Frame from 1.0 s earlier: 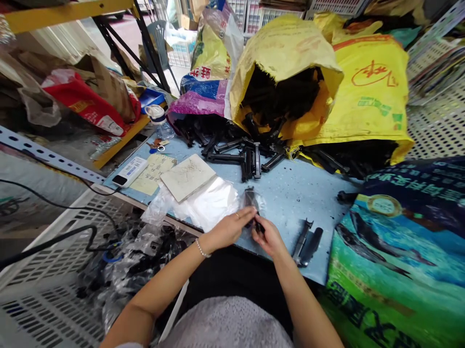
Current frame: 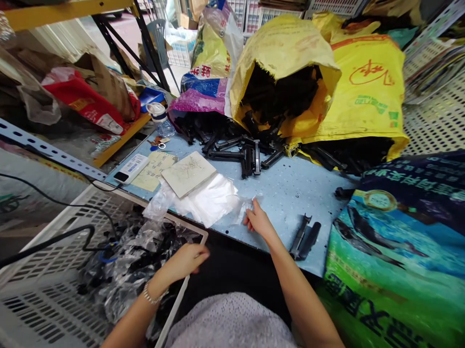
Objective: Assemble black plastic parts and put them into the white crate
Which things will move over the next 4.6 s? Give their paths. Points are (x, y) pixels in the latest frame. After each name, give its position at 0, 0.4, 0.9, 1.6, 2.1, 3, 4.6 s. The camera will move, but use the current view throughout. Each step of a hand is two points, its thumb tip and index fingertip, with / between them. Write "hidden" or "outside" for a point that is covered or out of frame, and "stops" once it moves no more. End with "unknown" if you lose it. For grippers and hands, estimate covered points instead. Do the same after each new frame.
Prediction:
black plastic part pair: (305, 238) (306, 238) (273, 211) (272, 209) (255, 197) hidden hidden
black plastic part pair: (256, 157) (256, 157) (256, 157) (256, 157) (256, 157) (263, 171) (259, 203)
small clear plastic bag: (245, 209) (247, 202) (255, 209) (266, 201) (252, 194) hidden hidden
left hand: (208, 256)/(208, 261) (268, 217)/(264, 212) (259, 207)/(253, 202) (257, 222)/(276, 213) (260, 213)/(261, 199) unknown
right hand: (244, 210)/(251, 198) (318, 242)/(298, 225) (276, 212)/(261, 208) (270, 215)/(271, 207) (262, 236)/(253, 229) (268, 178)/(261, 185) (270, 217)/(268, 229)

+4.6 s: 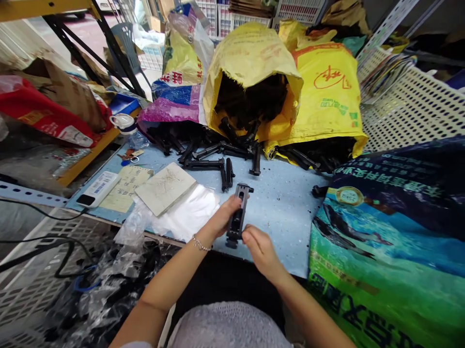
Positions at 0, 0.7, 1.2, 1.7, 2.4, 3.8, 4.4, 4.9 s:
black plastic part pair: (238, 215) (249, 233) stops
black plastic part pair: hidden (252, 185) (242, 200) (225, 224) (259, 222) stops
black plastic part pair: hidden hidden hidden hidden (226, 204) (248, 221) stops
black plastic part pair: hidden hidden hidden hidden hidden (226, 199) (232, 212) (238, 224)
black plastic part pair: hidden hidden hidden hidden hidden hidden (228, 209) (217, 221)
left hand: (246, 206)/(252, 198) (238, 191)/(245, 189) unknown
right hand: (248, 230)/(248, 242) (258, 189)/(254, 198) (250, 200)/(248, 213) unknown

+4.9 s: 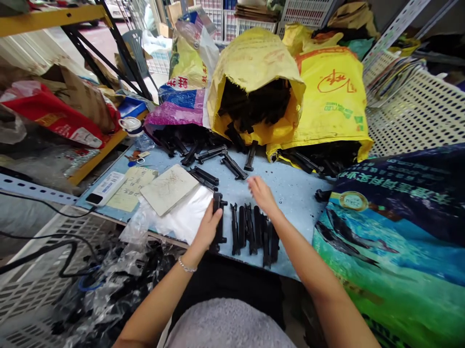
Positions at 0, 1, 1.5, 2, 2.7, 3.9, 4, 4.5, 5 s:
black plastic part pair: (270, 242) (270, 242) (275, 225) (281, 241) stops
black plastic part pair: (235, 229) (235, 229) (235, 229) (235, 229) (235, 229) (231, 226) (228, 225) (201, 223) (205, 241)
black plastic part pair: (217, 222) (238, 217) (211, 221) (239, 223) (210, 199) hidden hidden hidden hidden
left hand: (225, 211)/(221, 198) (243, 218)/(237, 201) (220, 211)/(218, 209) unknown
right hand: (247, 181)/(246, 186) (249, 194)/(249, 206) (256, 236)/(252, 233) (241, 249)/(244, 229) (210, 212)/(210, 210) (244, 231)/(243, 221) (240, 230)/(239, 221) (214, 232)/(211, 230) (217, 245)/(214, 249)

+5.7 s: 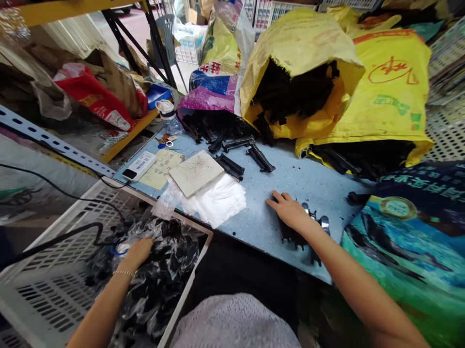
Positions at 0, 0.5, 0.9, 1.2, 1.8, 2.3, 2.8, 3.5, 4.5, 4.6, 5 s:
black plastic part pair: (321, 232) (321, 232) (321, 232) (321, 232) (321, 232) (321, 232) (321, 232) (321, 232) (321, 232) (323, 246) (270, 229)
black plastic part pair: (305, 213) (305, 213) (305, 213) (305, 213) (305, 213) (305, 213) (284, 220) (252, 210) hidden hidden hidden
black plastic part pair: (288, 227) (279, 235) (242, 206) (238, 207) (233, 204) (215, 214) hidden hidden hidden hidden hidden
small clear plastic bag: hidden (231, 198) (219, 202) (219, 203) (218, 203) (216, 212) hidden hidden hidden hidden hidden
left hand: (147, 250)/(156, 251) (229, 204)/(229, 205) (221, 194)/(213, 194) (211, 195)/(220, 191) (215, 203)/(222, 182) (207, 232)/(219, 223) (164, 238)/(164, 241) (221, 199)/(224, 199) (148, 265)/(153, 261) (150, 263)/(152, 260) (227, 210)/(228, 210)
right hand: (284, 206)/(270, 201) (278, 209)/(272, 212) (260, 212)/(258, 212) (256, 212)/(258, 210) (246, 212)/(249, 211) (239, 237)/(230, 225) (293, 207)/(288, 202) (266, 221)/(261, 225) (325, 235)/(305, 219) (324, 232)/(307, 221) (289, 227)/(287, 224)

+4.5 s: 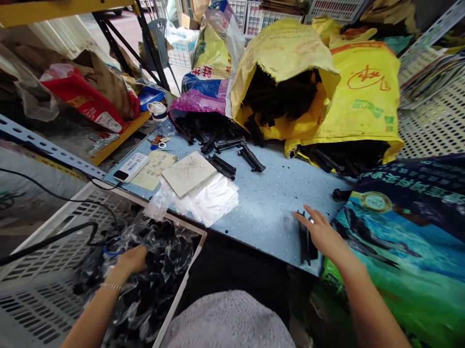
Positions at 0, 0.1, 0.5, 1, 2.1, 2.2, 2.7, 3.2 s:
black plastic part pair: (307, 240) (307, 238) (258, 224) (248, 217) (207, 203) (198, 209) hidden hidden
black plastic part pair: (252, 159) (252, 159) (252, 159) (252, 159) (252, 159) (252, 159) (251, 160) (250, 208)
small clear plastic bag: hidden hidden (223, 195) (220, 199) (211, 198) (202, 203) hidden hidden
left hand: (140, 268)/(145, 264) (142, 266)/(144, 263) (219, 209)/(220, 209) (214, 198)/(218, 196) (212, 229)/(220, 214) (199, 235)/(207, 219) (139, 264)/(143, 266) (258, 207)/(257, 190)
right hand: (311, 229)/(294, 215) (311, 227)/(296, 217) (279, 223)/(277, 221) (265, 221)/(263, 221) (219, 229)/(213, 215) (211, 237)/(204, 223) (257, 162)/(255, 165) (271, 204)/(258, 216)

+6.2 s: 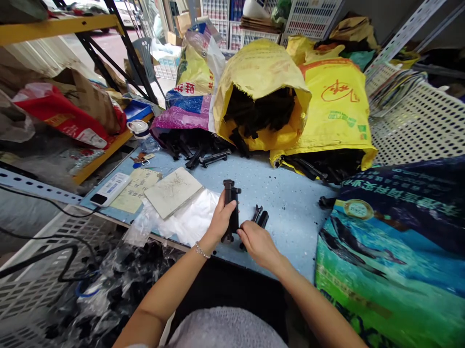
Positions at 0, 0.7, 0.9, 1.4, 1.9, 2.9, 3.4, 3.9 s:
black plastic part pair: (231, 208) (245, 231) stops
black plastic part pair: (215, 158) (215, 161) (216, 163) (227, 214) (229, 209) (242, 238) stops
black plastic part pair: hidden hidden hidden hidden hidden (241, 205) (237, 204) (249, 191)
left hand: (234, 199)/(232, 189) (217, 192)/(217, 188) (226, 195)/(225, 191) (234, 207)/(235, 205) (237, 199)/(231, 191) (243, 197)/(245, 198) unknown
right hand: (242, 225)/(245, 234) (223, 163)/(220, 161) (221, 162)/(220, 159) (244, 199)/(241, 207) (238, 220)/(240, 235) (250, 187)/(249, 195) (244, 222)/(244, 234) (266, 195)/(265, 208)

